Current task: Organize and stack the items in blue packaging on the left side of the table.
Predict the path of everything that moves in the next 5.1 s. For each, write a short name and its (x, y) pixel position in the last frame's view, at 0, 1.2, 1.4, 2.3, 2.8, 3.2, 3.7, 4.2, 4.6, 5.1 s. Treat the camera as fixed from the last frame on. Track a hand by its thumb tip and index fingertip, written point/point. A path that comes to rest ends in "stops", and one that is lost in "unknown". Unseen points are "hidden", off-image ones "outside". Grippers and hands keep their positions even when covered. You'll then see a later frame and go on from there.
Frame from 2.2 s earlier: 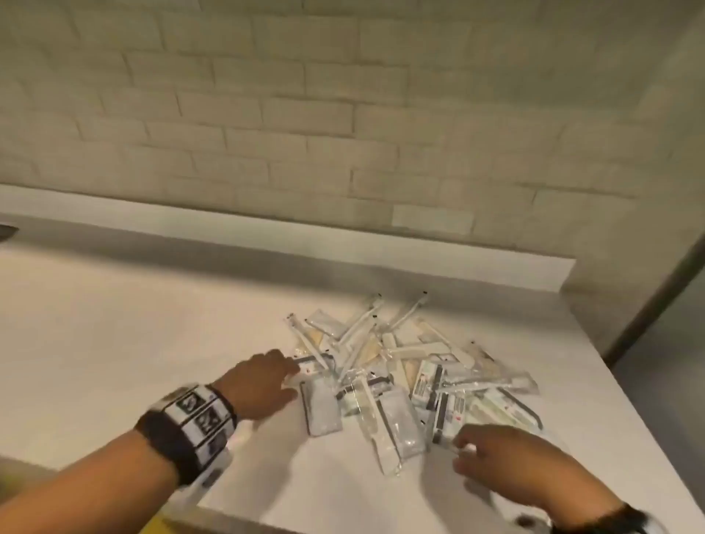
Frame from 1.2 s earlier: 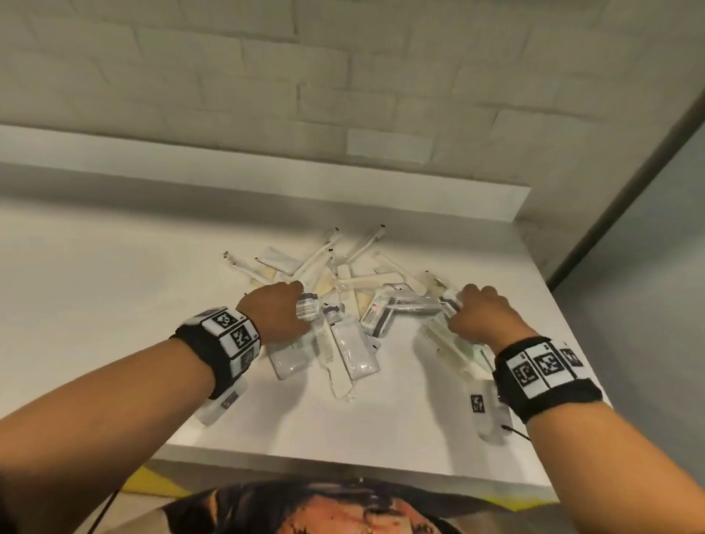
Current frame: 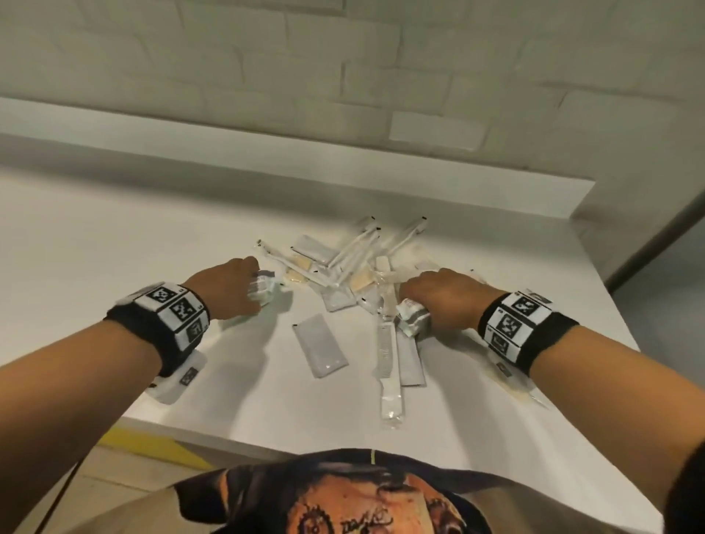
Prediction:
teal wet wipes pack: (262, 287) (200, 277) (199, 286) (215, 282) (209, 287) (207, 287) (207, 287) (208, 287) (214, 290) (207, 290)
teal wet wipes pack: (412, 317) (195, 299) (214, 307) (180, 299) (173, 302) stops
teal wet wipes pack: hidden hidden hidden (297, 281) (228, 247) (213, 265) (211, 264) (220, 247) (226, 270) (222, 271)
teal wet wipes pack: hidden hidden hidden hidden hidden hidden hidden hidden (294, 279) (249, 245)
left hand: (267, 306)/(257, 276) (193, 265)/(208, 264) (191, 271)/(209, 271) (197, 290)/(214, 259) (190, 280)/(199, 271) (191, 269)/(191, 255) (191, 273)/(187, 265) (192, 272)/(188, 265) (215, 279)/(231, 254) (206, 258)/(216, 257)
right hand: (417, 332)/(403, 306) (213, 305)/(215, 295) (237, 287)/(240, 295) (265, 269)/(286, 227) (224, 244)/(232, 245) (225, 251)/(226, 249) (214, 270)/(216, 251) (234, 267)/(230, 243) (271, 262)/(292, 241) (250, 242)/(257, 250)

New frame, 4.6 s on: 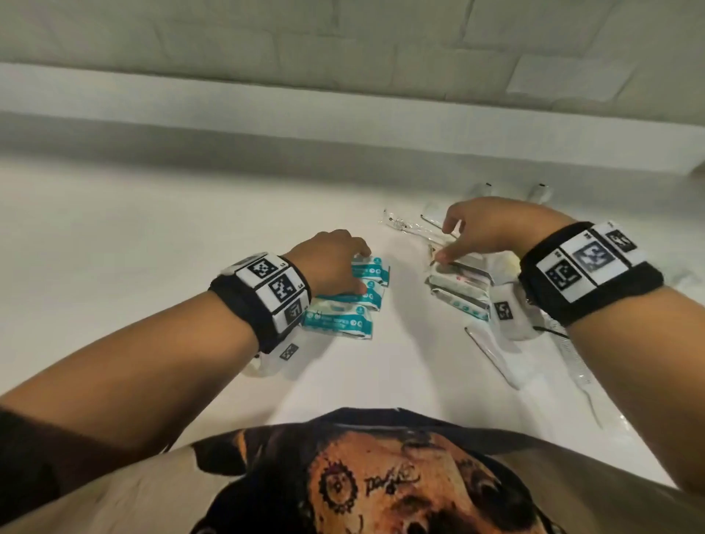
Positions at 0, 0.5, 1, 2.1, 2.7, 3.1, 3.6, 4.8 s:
teal wet wipes pack: (355, 295) (343, 295) (343, 295) (343, 295) (343, 295) (360, 294) (373, 232) (363, 188)
teal wet wipes pack: (339, 320) (339, 320) (339, 320) (339, 320) (339, 320) (352, 318) (370, 244) (360, 193)
teal wet wipes pack: (369, 271) (361, 272) (355, 271) (355, 271) (355, 271) (370, 269) (379, 208) (368, 164)
teal wet wipes pack: (463, 277) (396, 240) (362, 249) (360, 245) (360, 247) (346, 241) (357, 185) (370, 144)
teal wet wipes pack: (459, 301) (459, 301) (459, 301) (378, 204) (360, 227) (350, 224) (360, 173) (371, 128)
left hand: (365, 285)/(368, 251) (343, 259)/(350, 256) (338, 263)/(353, 244) (337, 260)/(350, 242) (347, 265)/(355, 243) (348, 331)/(371, 253) (356, 252)/(379, 194) (360, 97)/(377, 152)
right hand: (438, 261)/(445, 231) (402, 237)/(403, 244) (390, 234)/(393, 229) (384, 222)/(383, 198) (392, 216)/(388, 210) (363, 246)/(353, 223) (369, 187)/(365, 180) (400, 118)/(391, 147)

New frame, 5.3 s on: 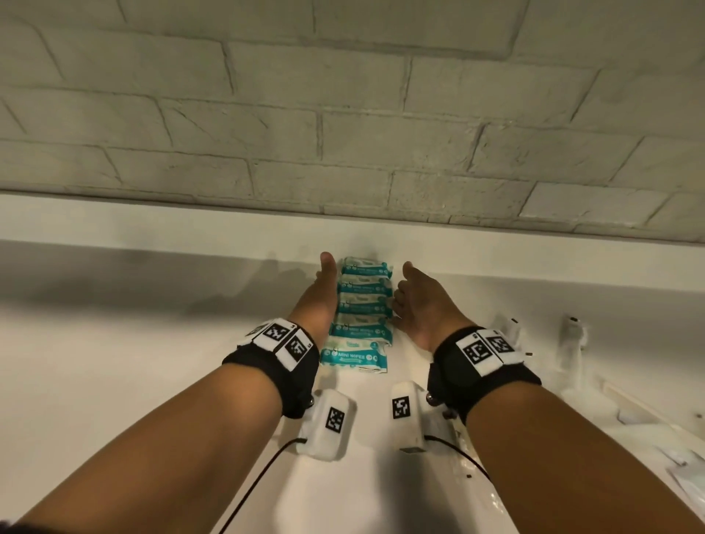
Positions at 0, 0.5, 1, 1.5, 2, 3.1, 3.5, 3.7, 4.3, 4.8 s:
left hand: (331, 246)/(361, 290) (317, 269)/(359, 299) (318, 271)/(371, 298) (326, 243)/(349, 258) (335, 236)/(376, 272) (335, 278)/(374, 299) (324, 287)/(369, 307) (328, 294)/(371, 307) (346, 304)/(370, 317) (504, 443)/(504, 400)
right hand: (401, 264)/(395, 282) (398, 281)/(397, 293) (373, 364)/(364, 317) (396, 272)/(392, 279) (386, 276)/(374, 282) (360, 379)/(374, 318) (376, 384)/(404, 316) (375, 374)/(388, 328) (386, 375)/(383, 333) (660, 502)/(612, 453)

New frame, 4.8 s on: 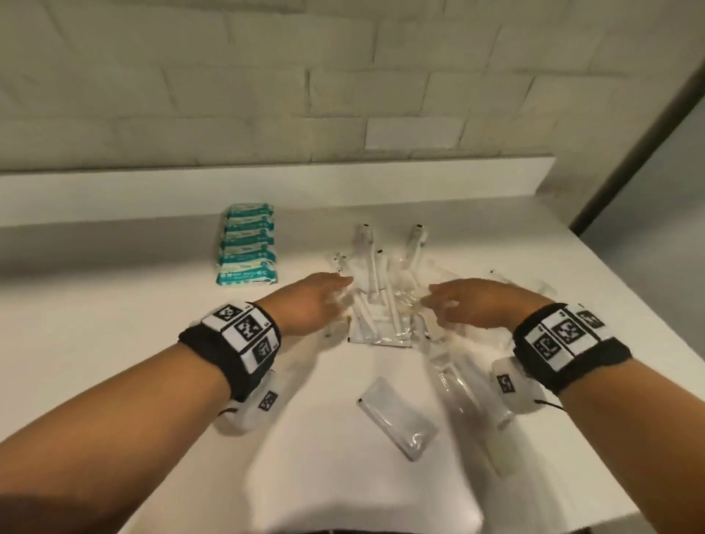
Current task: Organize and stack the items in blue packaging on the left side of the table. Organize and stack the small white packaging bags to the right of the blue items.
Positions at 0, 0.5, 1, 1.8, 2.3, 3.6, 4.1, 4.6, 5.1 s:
bunch of small white sachets: (374, 327) (395, 334) (397, 350) (440, 345) (517, 356) (383, 253) (400, 235) (465, 275) (415, 311)
small white sachet: hidden hidden (478, 357) (603, 278) (544, 306) (507, 298) (534, 249) hidden hidden
left hand: (343, 302)/(349, 279) (381, 340)/(384, 324) (396, 364)/(372, 359) (448, 369)/(427, 353) (517, 375)/(502, 361) (397, 267)/(363, 261) (413, 246)/(388, 245) (504, 263)/(492, 256) (428, 295)/(460, 288)
right hand: (441, 314)/(422, 298) (487, 374)/(493, 364) (500, 379)/(494, 355) (603, 298)/(605, 288) (555, 336)/(529, 283) (520, 322)/(505, 295) (548, 261)/(541, 248) (465, 276)/(490, 270) (474, 300)/(473, 315)

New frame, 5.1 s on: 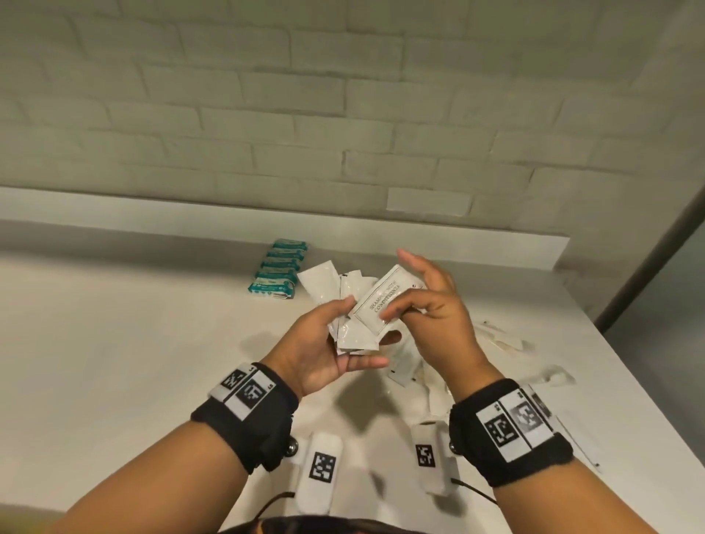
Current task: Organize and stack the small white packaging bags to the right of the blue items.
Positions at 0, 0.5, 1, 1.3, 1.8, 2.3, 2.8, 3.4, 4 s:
bunch of small white sachets: (347, 308) (292, 308) (246, 325) (243, 324) (265, 297) (273, 304) (280, 305) (268, 301) (255, 291)
left hand: (359, 299)/(386, 301) (313, 333)/(322, 322) (261, 337)/(273, 325) (262, 316)/(276, 315) (277, 285)/(287, 286) (288, 321)/(299, 303) (292, 335)/(303, 307) (269, 301)/(287, 301) (265, 288)/(276, 287)
right hand: (399, 313)/(380, 314) (315, 340)/(329, 318) (285, 330)/(287, 318) (296, 336)/(274, 331) (290, 320)/(292, 299) (293, 316)/(294, 303) (296, 310)/(302, 301) (308, 310)/(319, 289) (305, 322)/(289, 322)

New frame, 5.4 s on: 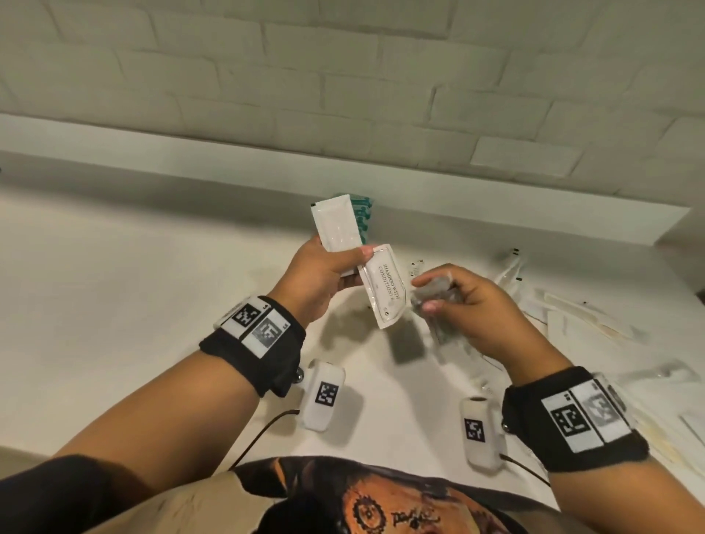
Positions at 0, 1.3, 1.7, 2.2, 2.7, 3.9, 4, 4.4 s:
bunch of small white sachets: (355, 253) (379, 266) (403, 269) (390, 261) (387, 262) (390, 277) (391, 278) (402, 295)
left hand: (369, 253)/(364, 233) (376, 277)/(371, 263) (389, 263)/(401, 236) (406, 259)/(412, 239) (405, 258)/(413, 238) (395, 244)/(420, 253) (395, 247)/(420, 255) (409, 266)/(429, 270)
right hand: (422, 307)/(412, 289) (430, 249)/(426, 236) (405, 243)/(407, 235) (387, 232)/(381, 229) (400, 257)/(413, 257) (373, 342)/(402, 188) (375, 341)/(399, 189) (397, 338)/(395, 212)

